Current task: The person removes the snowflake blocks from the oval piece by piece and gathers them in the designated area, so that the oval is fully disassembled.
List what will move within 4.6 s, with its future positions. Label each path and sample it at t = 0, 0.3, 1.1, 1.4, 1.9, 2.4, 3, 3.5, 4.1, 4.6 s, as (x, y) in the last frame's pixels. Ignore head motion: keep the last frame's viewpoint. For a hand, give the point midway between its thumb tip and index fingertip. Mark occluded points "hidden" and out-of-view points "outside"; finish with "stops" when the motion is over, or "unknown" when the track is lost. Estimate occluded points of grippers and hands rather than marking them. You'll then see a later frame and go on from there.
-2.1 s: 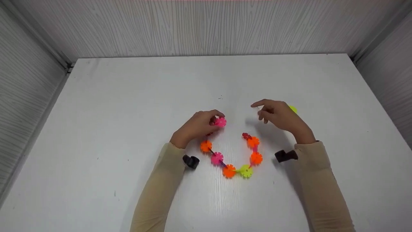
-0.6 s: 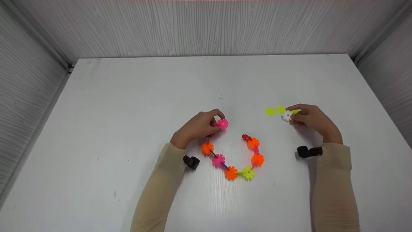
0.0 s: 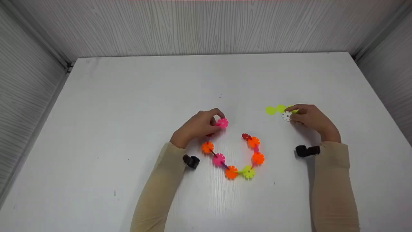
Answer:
chain of colorful snowflake blocks: (248, 172) (248, 172) (245, 174) (245, 174) (245, 174) (241, 176) (235, 181) (227, 181) stops
pink snowflake block: (222, 123) (223, 123) (223, 124) (223, 123) (224, 123) (226, 122) (229, 125) (229, 124) (234, 120) (239, 114)
red snowflake block: (210, 134) (210, 135) hidden hidden hidden hidden hidden hidden hidden (216, 126)
orange snowflake block: (207, 148) (208, 147) (206, 146) (206, 147) (207, 145) (207, 144) (206, 143) (204, 140) stops
right hand: (286, 111) (285, 111) (273, 100) (256, 104) (237, 115) (228, 121) (227, 124) (227, 123) (230, 118) (235, 111)

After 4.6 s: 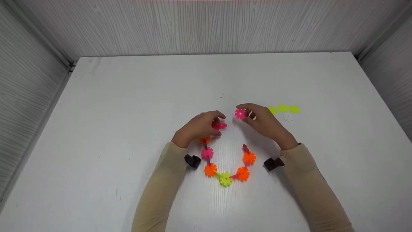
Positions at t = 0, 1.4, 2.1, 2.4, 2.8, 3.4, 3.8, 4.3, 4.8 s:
pink snowflake block: (240, 114) (274, 109) (275, 119) stops
right hand: (237, 111) (272, 104) (274, 113) (273, 114) (273, 115) (266, 107) (253, 110) (236, 118) (231, 122)

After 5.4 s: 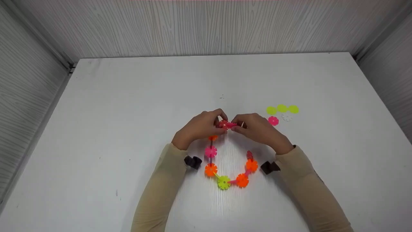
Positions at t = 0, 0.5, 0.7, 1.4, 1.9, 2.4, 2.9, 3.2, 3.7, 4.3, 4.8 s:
chain of colorful snowflake blocks: (223, 182) (222, 182) (220, 182) (215, 180) stops
pink snowflake block: (232, 124) (233, 123) (234, 124) (242, 120) (261, 107) (280, 104) (294, 110) (296, 115) (297, 118) stops
right hand: (229, 126) (229, 125) (230, 125) (238, 117) (259, 102) (280, 99) (293, 106) (296, 109) (295, 112) (298, 112) (295, 105)

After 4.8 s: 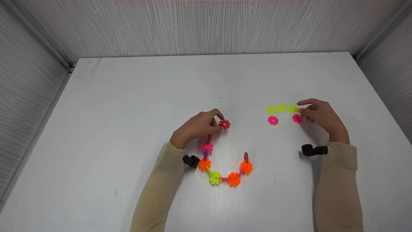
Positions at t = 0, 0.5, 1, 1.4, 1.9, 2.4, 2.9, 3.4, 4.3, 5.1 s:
chain of colorful snowflake blocks: (215, 178) (216, 179) (217, 181) (217, 179) (210, 172) (208, 172) stops
red snowflake block: (225, 124) (226, 126) (230, 127) (232, 125) (236, 120) (245, 115) (264, 109) (278, 115) (285, 126) (283, 125)
orange snowflake block: (214, 135) hidden hidden hidden hidden (217, 125) stops
right hand: (295, 105) (259, 108) (228, 125) (227, 124) (230, 121) (241, 112) (261, 104) (276, 110) (282, 121) (263, 110)

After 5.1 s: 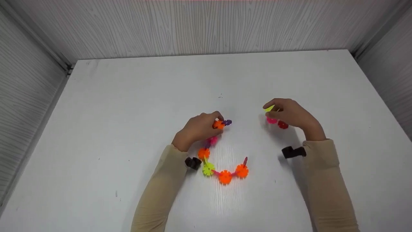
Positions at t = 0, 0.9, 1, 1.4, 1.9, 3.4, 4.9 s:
purple snowflake block: (227, 122) (234, 125) (235, 125) (237, 125) (239, 125) (252, 117) (255, 115)
orange snowflake block: (219, 125) (225, 127) (225, 128) (227, 128) (223, 125) (222, 124) (227, 124)
right hand: (262, 109) (228, 127) (229, 127) (230, 127) (234, 123) (251, 111) (224, 122)

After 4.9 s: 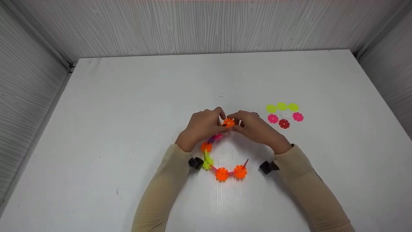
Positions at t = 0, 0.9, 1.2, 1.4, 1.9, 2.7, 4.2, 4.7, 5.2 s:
chain of colorful snowflake blocks: (207, 162) (198, 150) (196, 150) (197, 150) (198, 150) (202, 151) (201, 147) stops
orange snowflake block: (229, 123) (231, 120) (231, 121) (231, 121) (234, 113) (242, 107) (266, 105) (264, 117) (263, 121)
left hand: (224, 123) (223, 121) (222, 121) (223, 120) (221, 113) (224, 118) (221, 120) stops
right hand: (225, 121) (226, 119) (226, 121) (227, 120) (230, 113) (238, 104) (263, 100) (261, 112) (261, 118)

